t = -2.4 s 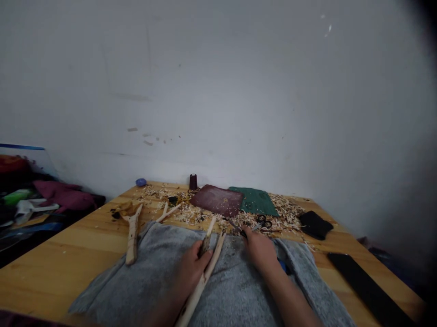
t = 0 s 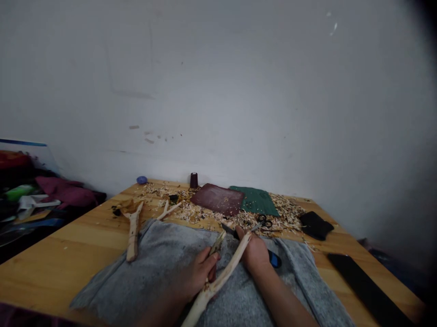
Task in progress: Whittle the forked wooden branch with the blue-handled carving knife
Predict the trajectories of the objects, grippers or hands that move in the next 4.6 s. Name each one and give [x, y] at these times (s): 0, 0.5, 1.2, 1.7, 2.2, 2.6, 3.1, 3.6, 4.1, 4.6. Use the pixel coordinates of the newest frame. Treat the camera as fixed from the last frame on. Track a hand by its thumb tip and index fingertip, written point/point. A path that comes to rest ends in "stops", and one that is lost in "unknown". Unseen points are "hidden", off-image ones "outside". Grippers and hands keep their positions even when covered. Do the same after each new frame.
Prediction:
blue-handled carving knife: [251, 244] [240, 252] [246, 248] [257, 241] [239, 250] [241, 248] [246, 244] [238, 251] [238, 253] [240, 249]
right hand: [242, 241]/[235, 230] [231, 250]/[224, 237] [240, 241]/[235, 230] [250, 234]/[245, 223] [228, 247]/[224, 237] [230, 244]/[227, 233] [240, 239]/[235, 231] [228, 248]/[223, 237] [228, 251]/[223, 241] [233, 244]/[227, 234]

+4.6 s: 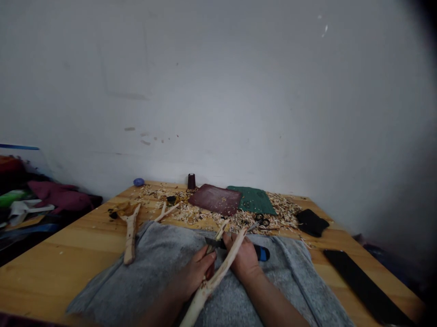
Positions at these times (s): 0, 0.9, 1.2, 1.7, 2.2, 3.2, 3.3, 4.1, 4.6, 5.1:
long forked wooden branch: [206, 290] [206, 287] [206, 288] [206, 288] [206, 289] [196, 258] [191, 240] [200, 226] [226, 220] [246, 227]
blue-handled carving knife: [238, 249] [257, 236] [256, 237] [255, 237] [262, 239] [249, 242] [247, 242] [253, 238] [268, 230] [278, 222]
left hand: [215, 253]/[213, 264] [214, 251]/[209, 266] [213, 251]/[209, 265] [213, 251]/[209, 265] [216, 250]/[211, 261] [186, 233]/[189, 233] [177, 232]/[181, 230] [183, 235]/[183, 233] [182, 232]/[183, 230] unknown
right hand: [231, 244]/[225, 234] [250, 229]/[246, 219] [249, 231]/[245, 221] [247, 232]/[244, 223] [250, 232]/[246, 225] [238, 235]/[236, 232] [236, 236]/[233, 232] [241, 229]/[237, 222] [255, 224]/[251, 216] [273, 217]/[272, 204]

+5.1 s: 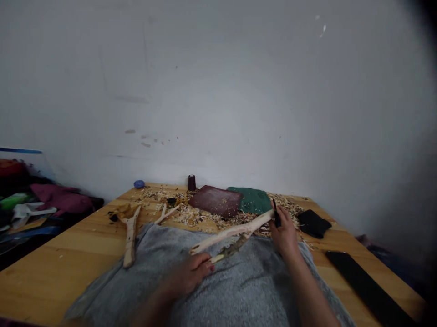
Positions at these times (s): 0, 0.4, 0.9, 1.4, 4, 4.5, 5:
long forked wooden branch: [247, 229] [212, 210] [215, 209] [218, 210] hidden [225, 210] [214, 207]
blue-handled carving knife: [279, 223] [248, 242] [239, 255] [238, 255] [243, 248] [251, 242] [239, 252]
right hand: [274, 218]/[272, 206] [242, 238]/[235, 227] [227, 253]/[223, 247] [230, 250]/[226, 247] [237, 244]/[230, 239] [245, 236]/[240, 232] [230, 251]/[225, 244]

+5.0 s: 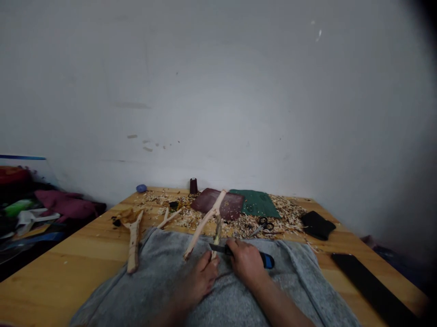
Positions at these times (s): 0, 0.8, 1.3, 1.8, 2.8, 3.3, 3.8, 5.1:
long forked wooden branch: [216, 210] [222, 213] [223, 212] [222, 212] [223, 216] [221, 216] hidden [221, 211]
blue-handled carving knife: [242, 255] [242, 253] [247, 247] [248, 249] [246, 253] [250, 248] [238, 261] [240, 260]
right hand: [233, 254]/[228, 248] [235, 250]/[230, 245] [241, 241]/[235, 234] [240, 243]/[235, 237] [238, 247]/[232, 240] [246, 244]/[239, 236] [230, 257]/[225, 254] [232, 254]/[227, 252]

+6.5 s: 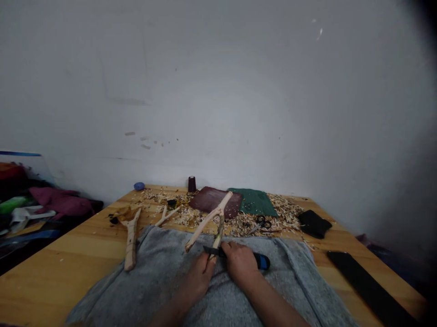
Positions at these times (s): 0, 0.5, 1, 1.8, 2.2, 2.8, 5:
blue-handled carving knife: [237, 256] [243, 247] [245, 248] [239, 252] [243, 251] [268, 243] [237, 255]
right hand: [229, 254]/[224, 251] [237, 243]/[232, 239] [237, 242]/[232, 237] [232, 249]/[227, 247] [237, 244]/[231, 242] [257, 233]/[253, 230] [231, 250]/[226, 248]

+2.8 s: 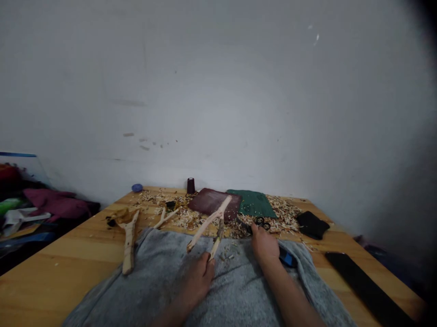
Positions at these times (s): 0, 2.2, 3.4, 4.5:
long forked wooden branch: [221, 213] [221, 207] [225, 210] [232, 214]
blue-handled carving knife: [267, 244] [236, 256] [252, 244] [241, 246]
right hand: [256, 234]/[252, 231] [230, 251]/[225, 250] [247, 236]/[241, 231] [232, 243]/[229, 232]

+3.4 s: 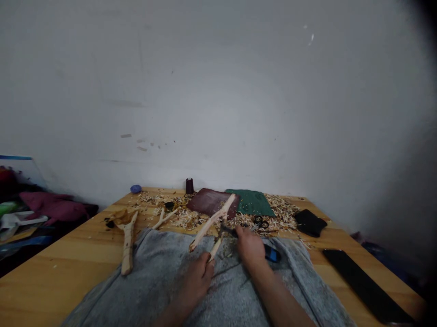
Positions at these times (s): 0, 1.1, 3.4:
long forked wooden branch: [224, 211] [230, 214] [235, 217]
blue-handled carving knife: [251, 243] [241, 246] [243, 250]
left hand: [212, 260]/[215, 265] [220, 262]/[219, 268] [222, 251]/[221, 262]
right hand: [246, 236]/[240, 231] [232, 243]/[228, 233] [233, 251]/[231, 246]

